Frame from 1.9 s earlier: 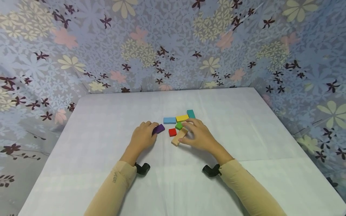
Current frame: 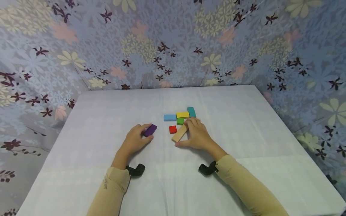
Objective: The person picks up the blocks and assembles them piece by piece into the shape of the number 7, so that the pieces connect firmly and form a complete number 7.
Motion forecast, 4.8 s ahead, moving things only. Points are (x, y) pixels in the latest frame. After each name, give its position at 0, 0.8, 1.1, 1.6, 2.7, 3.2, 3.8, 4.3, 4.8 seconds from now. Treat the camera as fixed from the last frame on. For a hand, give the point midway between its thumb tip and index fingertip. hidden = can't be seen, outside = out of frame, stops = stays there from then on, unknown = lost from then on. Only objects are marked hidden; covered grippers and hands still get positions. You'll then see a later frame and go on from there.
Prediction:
long plain wooden block: (180, 133) (179, 133) (179, 133) (181, 129) (207, 142) (205, 147) stops
right hand: (184, 133) (184, 133) (183, 133) (184, 128) (211, 142) (209, 147) (209, 129) (204, 124) (201, 125)

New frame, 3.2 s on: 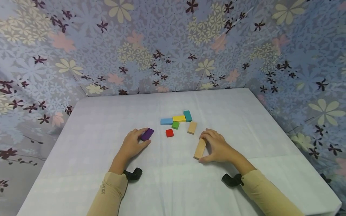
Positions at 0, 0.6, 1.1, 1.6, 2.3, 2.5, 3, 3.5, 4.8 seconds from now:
short plain wooden block: (192, 127) (192, 127) (192, 127) (192, 127) (194, 127) (196, 126) (205, 127) (208, 131) (205, 133)
right hand: (203, 148) (203, 131) (198, 126) (195, 127) (197, 126) (198, 126) (208, 127) (211, 131) (209, 134)

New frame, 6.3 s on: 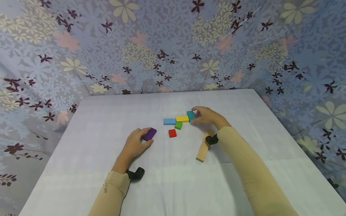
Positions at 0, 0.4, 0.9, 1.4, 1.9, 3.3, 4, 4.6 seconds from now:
teal rectangular block: (191, 116) (192, 117) (198, 117) (205, 116) (213, 118) (213, 124) stops
right hand: (195, 116) (195, 116) (202, 117) (210, 117) (217, 118) (217, 124) stops

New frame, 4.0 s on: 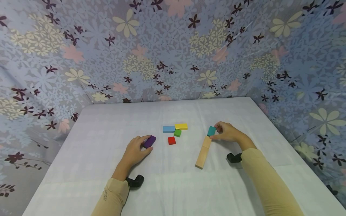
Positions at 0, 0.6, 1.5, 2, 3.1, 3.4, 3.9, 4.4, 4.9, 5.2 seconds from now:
yellow rectangular block: (181, 127) (181, 127) (181, 127) (181, 127) (182, 128) (182, 129) (190, 124) (208, 118) (215, 119) (215, 120)
right hand: (216, 132) (215, 132) (201, 123) (187, 126) (185, 129) (185, 130) (194, 126) (211, 122) (217, 123) (218, 123)

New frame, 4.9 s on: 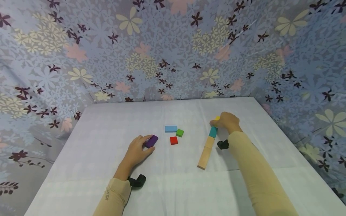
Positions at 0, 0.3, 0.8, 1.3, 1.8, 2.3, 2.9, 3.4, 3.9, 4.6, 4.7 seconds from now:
light blue rectangular block: (171, 129) (171, 129) (171, 129) (171, 129) (171, 129) (171, 129) (169, 128) (170, 127) (169, 127) (177, 122) (181, 120)
right hand: (220, 123) (220, 123) (219, 124) (219, 121) (198, 117) (182, 127) (174, 130) (176, 128) (175, 128) (184, 124) (187, 123)

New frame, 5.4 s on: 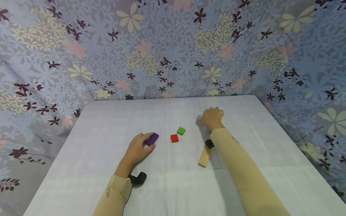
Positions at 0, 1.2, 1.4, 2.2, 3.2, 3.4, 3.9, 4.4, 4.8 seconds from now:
light blue rectangular block: (200, 117) (206, 118) (206, 117) hidden (209, 119) (209, 119) (209, 119) hidden hidden
small green block: (181, 131) (181, 131) (181, 131) (181, 131) (181, 131) (181, 131) (181, 130) (190, 123) (195, 119)
right hand: (206, 119) (213, 119) (213, 119) (194, 122) (184, 133) (185, 133) (185, 132) (194, 124) (198, 119)

